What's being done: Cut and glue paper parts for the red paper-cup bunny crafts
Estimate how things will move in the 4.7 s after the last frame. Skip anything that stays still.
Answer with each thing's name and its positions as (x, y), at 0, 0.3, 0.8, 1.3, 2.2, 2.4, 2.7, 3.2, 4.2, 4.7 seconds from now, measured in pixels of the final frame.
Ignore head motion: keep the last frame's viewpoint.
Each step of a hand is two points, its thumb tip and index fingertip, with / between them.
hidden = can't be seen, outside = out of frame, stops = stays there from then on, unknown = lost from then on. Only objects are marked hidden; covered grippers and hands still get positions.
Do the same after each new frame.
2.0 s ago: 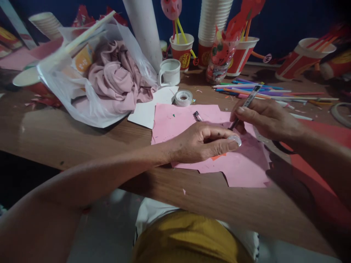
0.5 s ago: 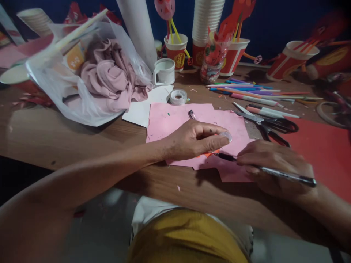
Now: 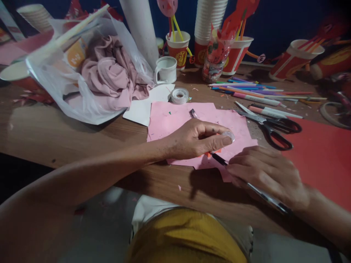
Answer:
black pen: (252, 187) (243, 189) (247, 192) (270, 177) (264, 123) (250, 109) (232, 103) (213, 100) (283, 111) (272, 123)
white glue stick: (228, 137) (228, 136) (229, 136) (229, 137) (229, 136) (229, 136) (229, 136) (228, 137) (213, 117) (205, 81)
left hand: (234, 141)/(224, 152) (235, 141)/(225, 152) (235, 141)/(226, 152) (234, 141)/(226, 151) (239, 141)/(230, 153) (235, 140)/(225, 152) (233, 141)/(223, 152) (233, 142)/(222, 153) (208, 105)/(216, 108) (195, 95)/(196, 96)
right hand: (232, 176)/(226, 175) (227, 178)/(223, 177) (228, 179)/(224, 178) (246, 169)/(240, 170) (248, 124)/(240, 132) (237, 114)/(233, 128) (224, 109)/(220, 119) (203, 115)/(208, 123) (275, 109)/(264, 106) (264, 125)/(259, 114)

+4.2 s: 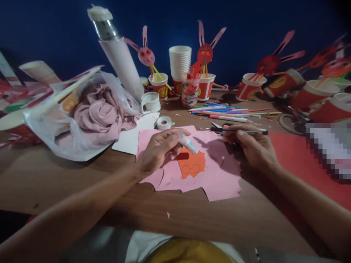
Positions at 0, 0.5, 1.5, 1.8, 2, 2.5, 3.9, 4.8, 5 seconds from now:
black pen: (241, 131) (233, 144) (224, 130) (214, 132) (213, 137) (210, 141) (209, 132) (207, 123) (207, 123)
small pen cap: (177, 139) (177, 139) (177, 139) (177, 139) (177, 139) (183, 129) (196, 124) hidden hidden
white glue stick: (188, 143) (179, 115) (184, 117) (185, 116) stops
black-handled scissors: (220, 128) (220, 128) (220, 128) (220, 128) (220, 128) (220, 128) (220, 128) (220, 128) (247, 135)
left hand: (181, 136)/(189, 136) (173, 126)/(174, 125) (183, 121)/(184, 114) (170, 123)/(176, 126) (172, 135)/(179, 137) (180, 133)/(186, 131) (176, 118)/(178, 118) (176, 151)/(171, 151) (176, 150)/(174, 155)
right hand: (236, 131)/(229, 128) (231, 144)/(223, 136) (224, 149)/(219, 134) (222, 146)/(212, 141) (226, 143)/(213, 142) (227, 145)/(216, 141) (222, 140)/(212, 134) (251, 148)/(241, 138) (254, 147)/(241, 140)

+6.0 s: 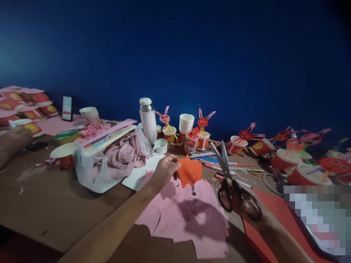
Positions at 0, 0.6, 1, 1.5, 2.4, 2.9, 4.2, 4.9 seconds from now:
orange paper piece: (189, 171) (183, 175) (191, 170) (196, 172) (171, 158) (172, 162) (175, 166) (174, 166)
black-handled scissors: (223, 179) (199, 164) (217, 161) (224, 167) (184, 176) (161, 176) (160, 185) (157, 184)
left hand: (182, 164)/(178, 164) (180, 163)/(178, 164) (181, 164)/(185, 164) (194, 183)/(191, 181) (176, 167)/(174, 168) (178, 171)/(179, 176) (181, 175)/(183, 175) (180, 175)/(182, 177)

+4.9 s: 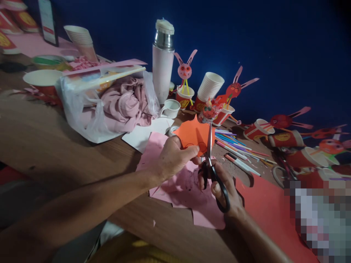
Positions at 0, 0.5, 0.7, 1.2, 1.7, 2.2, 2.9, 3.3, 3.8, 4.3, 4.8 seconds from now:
left hand: (198, 148)/(200, 151) (198, 148)/(199, 151) (198, 148)/(199, 150) (198, 149)/(199, 153) (199, 142)/(200, 145) (201, 150)/(197, 157) (201, 151)/(202, 154) (206, 150)/(202, 153) (201, 150)/(200, 153) stops

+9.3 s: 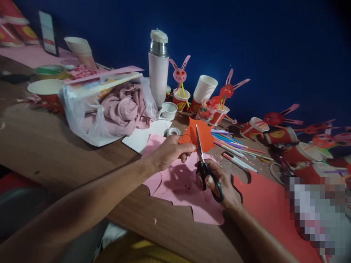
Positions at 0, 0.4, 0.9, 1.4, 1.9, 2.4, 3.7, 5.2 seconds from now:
orange paper piece: (198, 136) (198, 138) (196, 139) (200, 136) (199, 138) (198, 142) (203, 140) (201, 147)
left hand: (195, 148)/(194, 149) (194, 150)/(192, 148) (193, 150)/(190, 148) (196, 148)/(193, 149) (193, 148)/(191, 150) (191, 150)/(189, 151) (192, 146)/(189, 148) (188, 150)/(187, 152)

